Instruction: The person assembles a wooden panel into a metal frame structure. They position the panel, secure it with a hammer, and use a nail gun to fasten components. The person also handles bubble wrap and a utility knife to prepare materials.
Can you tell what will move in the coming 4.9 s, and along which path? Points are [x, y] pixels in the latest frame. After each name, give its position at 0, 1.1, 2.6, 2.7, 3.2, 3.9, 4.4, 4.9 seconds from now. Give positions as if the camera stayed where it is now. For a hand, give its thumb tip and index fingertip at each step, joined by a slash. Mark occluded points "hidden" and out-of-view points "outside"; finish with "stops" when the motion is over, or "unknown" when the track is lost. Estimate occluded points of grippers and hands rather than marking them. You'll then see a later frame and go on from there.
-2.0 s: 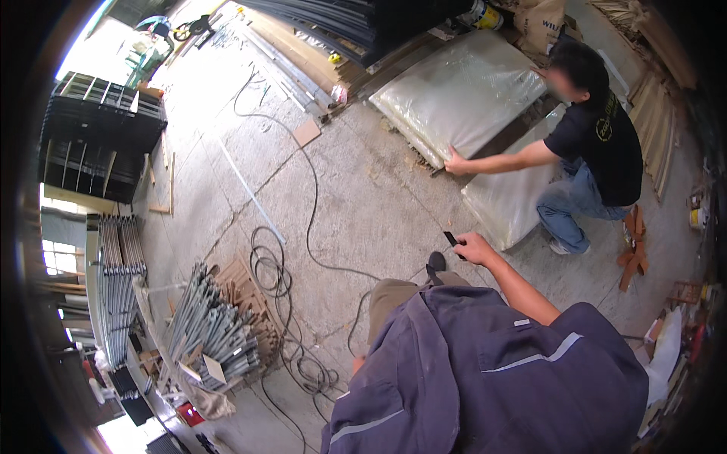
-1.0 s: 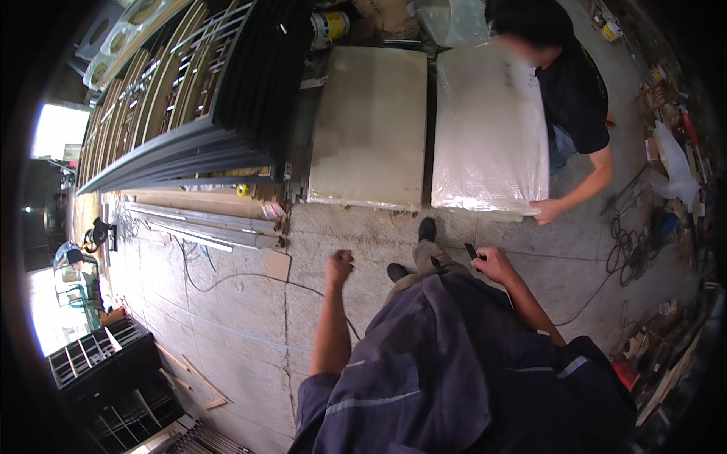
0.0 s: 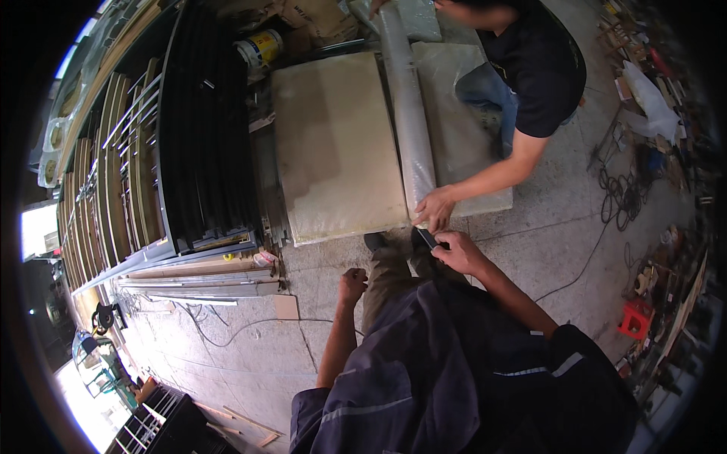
black utility knife: [431, 239] [384, 75] [395, 76] [388, 74] [392, 96] [399, 143] [407, 196] [408, 231]
left hand: [363, 270]/[363, 272] [398, 237]/[387, 235] [388, 259]/[386, 263] [388, 259]/[387, 262] [392, 256]/[392, 260] [373, 276]/[374, 280] [370, 285]/[370, 288] [378, 245]/[375, 244]
right hand: [435, 252]/[438, 247] [384, 82]/[390, 85] [395, 84]/[402, 87] [391, 82]/[398, 85] [393, 104]/[397, 104] [401, 151]/[405, 151] [409, 204]/[411, 206] [411, 239]/[412, 239]

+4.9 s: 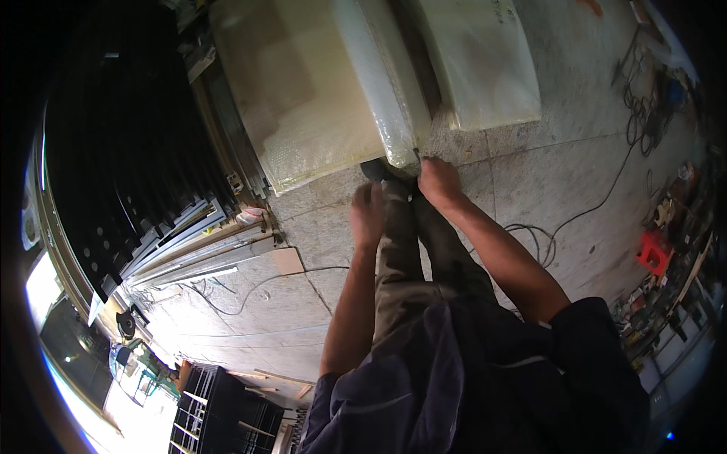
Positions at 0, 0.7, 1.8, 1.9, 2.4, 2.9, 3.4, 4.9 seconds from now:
black utility knife: [418, 158] [507, 215] [446, 151] [439, 131] [359, 23] outside outside outside
bubble wrap: [381, 79] [374, 72] [372, 39] [368, 32] [364, 12] outside outside outside
left hand: [377, 186]/[374, 184] [399, 122]/[360, 107] [401, 112]/[369, 89] [400, 112]/[368, 89] [387, 70]/[353, 51] [358, 18]/[321, 23] [358, 22]/[324, 26] [302, 63]/[287, 71]
right hand: [424, 170]/[425, 169] [505, 222]/[508, 221] [447, 163]/[451, 162] [441, 143]/[443, 141] [365, 28]/[373, 29] outside outside outside

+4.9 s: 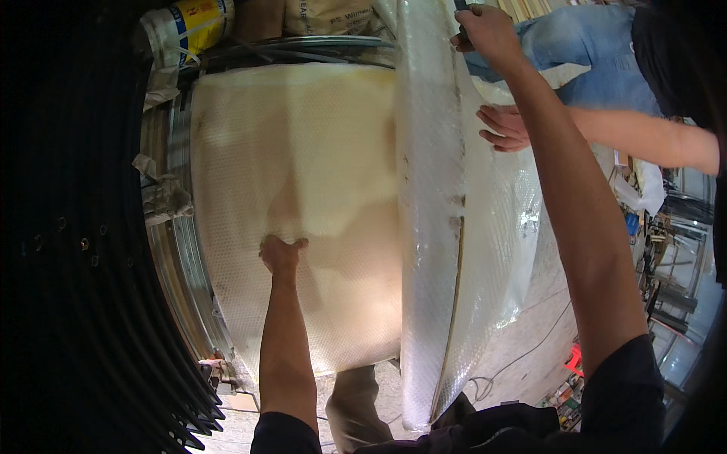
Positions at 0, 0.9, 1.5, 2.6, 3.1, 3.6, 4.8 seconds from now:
black utility knife: [461, 11] [461, 21] [461, 27] [464, 270] [464, 375] [429, 407] [438, 415]
bubble wrap: [460, 204] [460, 204] [460, 204] [460, 204] [460, 204] [437, 372] [388, 357]
left hand: [303, 244]/[281, 246] [302, 247]/[279, 248] [302, 244]/[278, 245] [297, 237]/[272, 240] [392, 350]/[366, 331] [405, 411]/[383, 403] [384, 400]/[384, 391]
right hand: [457, 16]/[456, 26] outside [475, 43]/[478, 42] [468, 286]/[470, 291] [462, 383]/[452, 374] [437, 412]/[433, 406] [437, 424]/[429, 421]

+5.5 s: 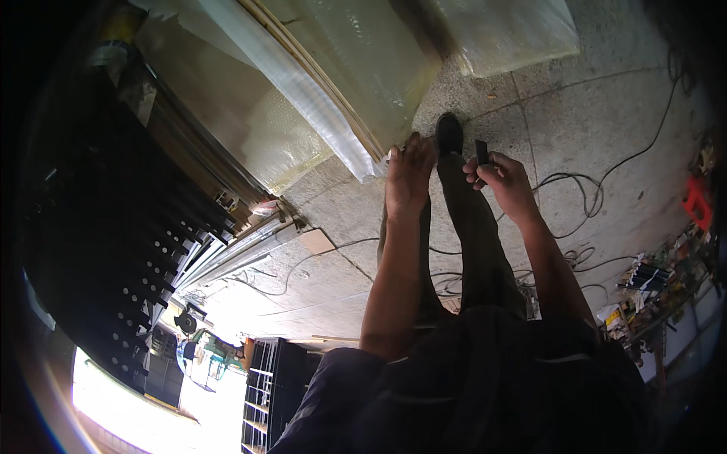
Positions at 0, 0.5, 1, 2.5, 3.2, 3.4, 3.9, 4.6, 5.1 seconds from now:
black utility knife: [482, 155] [503, 172] [491, 160] [414, 142] [431, 132] [416, 141] [439, 151] [441, 160] [434, 116]
bubble wrap: [369, 62] [369, 62] [369, 62] [369, 62] [369, 62] [369, 62] [369, 62] [362, 11] [367, 16]
white foam sheet: hidden [398, 139] [399, 132] [391, 143] [398, 144] [395, 143] [396, 148] [400, 156] [400, 156]
left hand: [396, 147]/[411, 137] [408, 125]/[410, 125] [415, 119]/[415, 118] [400, 152]/[402, 151] [414, 158]/[411, 160] [416, 162]/[415, 162] [414, 181]/[409, 181] [395, 97]/[392, 79] [405, 90]/[397, 82]
right hand: [481, 166]/[471, 167] [500, 182]/[491, 184] [491, 168]/[487, 173] [411, 144]/[413, 151] [420, 141]/[421, 146] [410, 145]/[411, 148] [437, 150]/[437, 157] [437, 163]/[435, 166] [435, 120]/[432, 130]

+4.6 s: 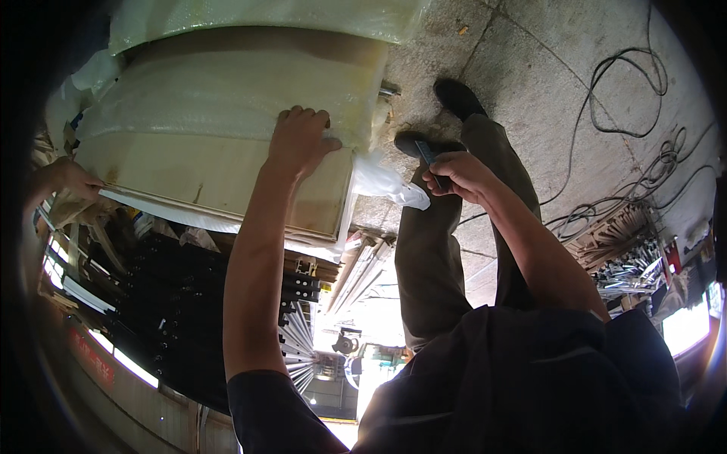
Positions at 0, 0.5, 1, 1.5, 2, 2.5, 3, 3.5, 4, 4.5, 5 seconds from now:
black utility knife: [431, 161] [392, 122] [371, 69] [365, 127] [373, 153] [561, 131] [541, 162] [576, 182] [582, 213] [601, 230] [619, 255]
bubble wrap: [250, 96] [254, 99] [248, 107] [247, 93] [219, 56] [197, 70] stops
wooden panel: [222, 165] [222, 165] [222, 165] [222, 165] [222, 165] [222, 165] [210, 154] [211, 148] [147, 367] hidden hidden
left hand: [334, 144]/[322, 128] [331, 137]/[319, 137] [335, 137]/[324, 134] [331, 127]/[319, 129] [300, 13]/[282, 15] [257, 179]/[248, 175] [297, 213]/[307, 211] [301, 201]/[314, 208] [215, 452]/[219, 430] [287, 420]/[294, 394] [381, 305]/[388, 304]
right hand: [428, 168]/[428, 172] [397, 126]/[402, 138] [370, 72]/[374, 81] [366, 138]/[365, 148] [383, 160]/[382, 170] [562, 136]/[554, 134] [548, 171]/[540, 172] [583, 193]/[573, 191] [585, 225]/[577, 208] [604, 245]/[597, 223] [620, 262]/[616, 254]

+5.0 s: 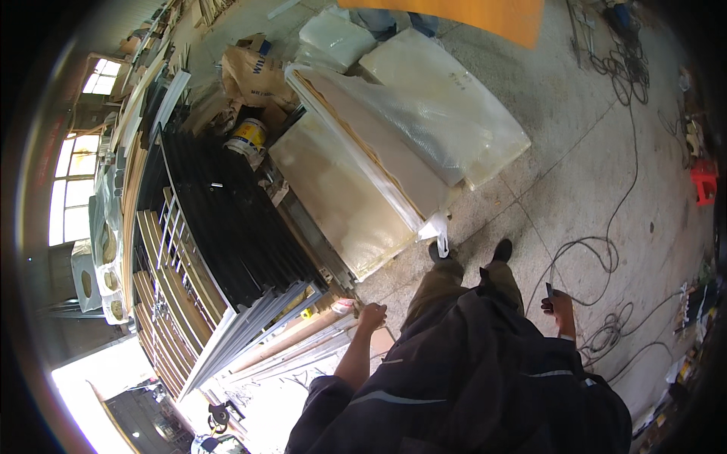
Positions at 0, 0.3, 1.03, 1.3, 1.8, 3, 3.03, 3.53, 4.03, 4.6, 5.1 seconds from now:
black utility knife: [550, 293] [554, 255] [590, 290] [582, 305] [604, 305] [709, 266] [711, 267] hidden hidden hidden hidden
left hand: [385, 305]/[385, 313] [412, 271]/[411, 279] [490, 228]/[480, 228] [522, 191]/[514, 195] [564, 165]/[557, 166] [711, 258]/[708, 259] [713, 260]/[710, 260] unknown
right hand: [550, 296]/[548, 294] [551, 265]/[550, 256] [585, 294]/[584, 293] [578, 308]/[577, 306] [603, 307]/[601, 305] [708, 266]/[707, 264] [709, 266]/[708, 264] unknown

